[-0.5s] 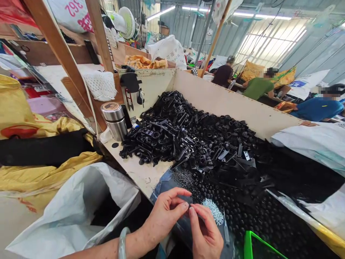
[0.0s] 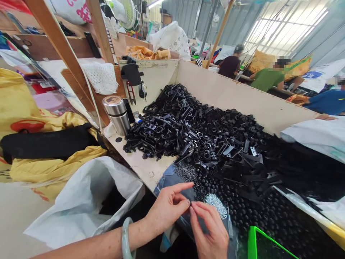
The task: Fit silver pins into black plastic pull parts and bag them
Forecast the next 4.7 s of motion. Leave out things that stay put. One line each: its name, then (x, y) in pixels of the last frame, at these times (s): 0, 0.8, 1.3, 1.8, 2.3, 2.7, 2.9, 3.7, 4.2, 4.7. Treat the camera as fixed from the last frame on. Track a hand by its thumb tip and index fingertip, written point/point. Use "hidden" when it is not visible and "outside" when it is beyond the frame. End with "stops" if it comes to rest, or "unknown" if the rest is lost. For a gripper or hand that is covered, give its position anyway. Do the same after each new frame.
black plastic pull part with ring end: hidden hidden hidden (186, 151) (188, 194) (183, 206) (184, 210) (186, 211) (187, 210) (188, 209)
flat black plastic strip: hidden hidden hidden hidden (209, 226) (199, 236) (197, 234) hidden hidden hidden
left hand: (191, 204)/(194, 185) (190, 204)/(191, 189) (184, 193)/(186, 178) (183, 161)/(183, 163) (178, 200)/(181, 204) (183, 220)/(187, 211) (187, 227)/(190, 222) (186, 225)/(186, 227) (186, 219)/(186, 224) (184, 219)/(186, 222)
right hand: (194, 212)/(191, 210) (191, 211)/(188, 206) (192, 209)/(192, 205) (191, 203)/(188, 207) (201, 216)/(200, 213) (193, 226)/(193, 220) (192, 224)/(192, 217) (191, 229)/(189, 218) (191, 229)/(188, 217) (196, 228)/(187, 217)

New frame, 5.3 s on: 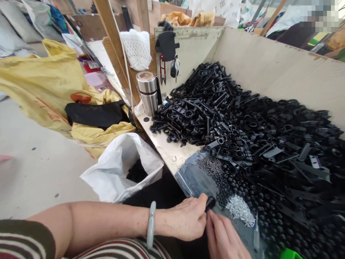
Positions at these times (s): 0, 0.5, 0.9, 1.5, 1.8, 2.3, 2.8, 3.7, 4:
left hand: (203, 216)/(206, 212) (203, 226)/(208, 216) (203, 227)/(208, 215) unknown
right hand: (211, 219)/(207, 211) (213, 220)/(208, 215) (220, 223)/(208, 222) (219, 217)/(210, 219) (217, 216)/(209, 215) (216, 211)/(211, 215) (220, 212)/(213, 217) (212, 220)/(204, 207) (255, 181)/(248, 172)

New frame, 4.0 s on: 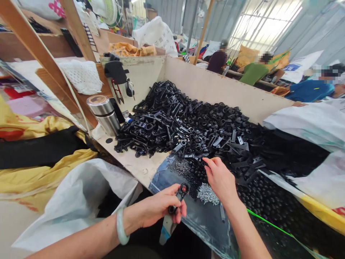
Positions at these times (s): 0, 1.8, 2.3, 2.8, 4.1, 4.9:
black plastic pull part with ring end: (179, 197) hidden (182, 189) (183, 189) (181, 201) (188, 196)

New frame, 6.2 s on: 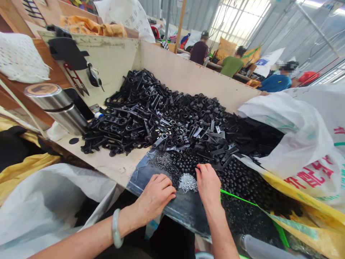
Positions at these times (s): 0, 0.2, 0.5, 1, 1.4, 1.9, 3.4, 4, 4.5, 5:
grey electric screwdriver: (267, 250) (267, 250) (267, 250) (267, 250) (267, 250) (267, 250) (267, 250) (267, 250) (267, 250) (234, 216)
right hand: (199, 166)/(197, 165) (195, 174)/(194, 171) (177, 199)/(175, 195) (173, 199)/(172, 197) (172, 199)/(172, 198) (191, 194)/(190, 196) (184, 192)/(184, 196) (176, 197)/(174, 193) unknown

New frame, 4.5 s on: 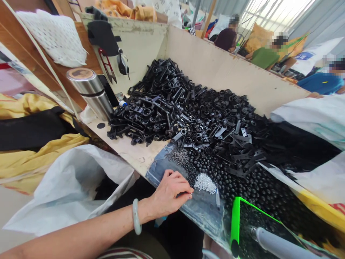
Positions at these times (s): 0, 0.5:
grey electric screwdriver: (285, 248) (268, 233)

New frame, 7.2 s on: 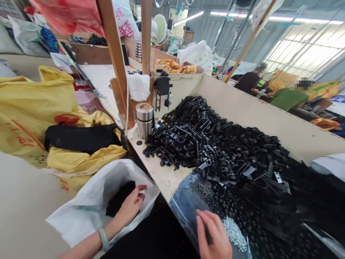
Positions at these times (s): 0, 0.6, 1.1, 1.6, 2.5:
black plastic pull part with ring end: hidden (204, 169) (196, 205) (199, 209) (198, 200)
left hand: (144, 195)/(146, 189) (177, 189)/(181, 191) (190, 195)/(195, 195) (194, 215)/(197, 215) (195, 212)/(197, 209)
right hand: (200, 219)/(199, 211) (211, 167)/(209, 163) (206, 212)/(204, 209) (226, 239)/(224, 230) (221, 227)/(218, 225)

